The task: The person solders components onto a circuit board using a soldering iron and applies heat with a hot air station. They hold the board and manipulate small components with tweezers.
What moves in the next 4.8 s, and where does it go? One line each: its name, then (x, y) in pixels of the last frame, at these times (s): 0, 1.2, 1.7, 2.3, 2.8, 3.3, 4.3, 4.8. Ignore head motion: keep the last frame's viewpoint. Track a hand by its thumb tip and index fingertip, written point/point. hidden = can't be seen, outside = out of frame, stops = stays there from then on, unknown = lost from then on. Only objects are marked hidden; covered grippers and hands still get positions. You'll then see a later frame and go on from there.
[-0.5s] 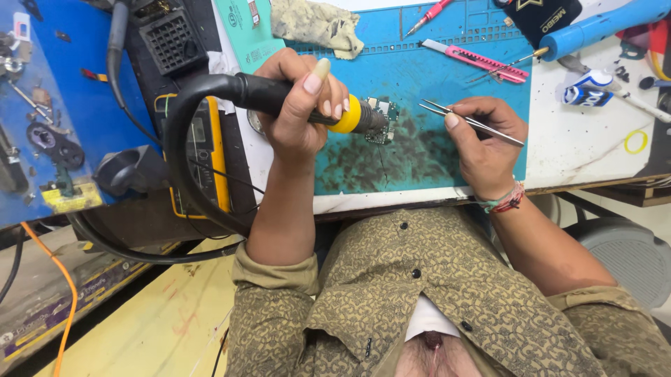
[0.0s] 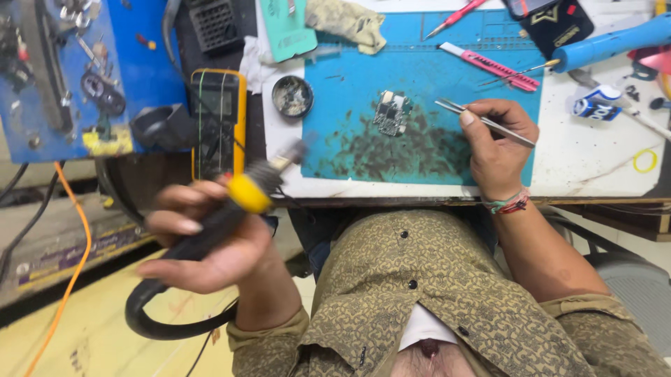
black and yellow hot air gun: (245, 196) (157, 115) stops
metal tweezers: (486, 121) (491, 126) (488, 126) (482, 144) (482, 142) (480, 142) (481, 142) (486, 143)
left hand: (143, 271)/(189, 219) (280, 184)/(281, 183) (385, 134)/(374, 118) (386, 132)/(378, 117) stops
right hand: (468, 115)/(474, 110) (471, 119)/(477, 114) (477, 123)/(484, 97) (466, 134)/(471, 126) (465, 131)/(470, 123) (464, 132)/(469, 127) (465, 132)/(470, 126) (470, 132)/(476, 129)

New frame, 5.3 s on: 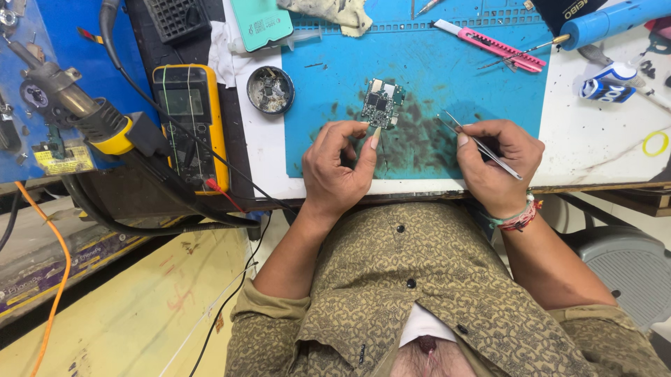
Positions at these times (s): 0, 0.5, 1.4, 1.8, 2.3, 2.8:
left hand: (374, 139)/(364, 126) (374, 139)/(364, 126) (382, 141)/(365, 116) (384, 127)/(363, 99) (353, 123)/(317, 93) (301, 109)/(244, 91)

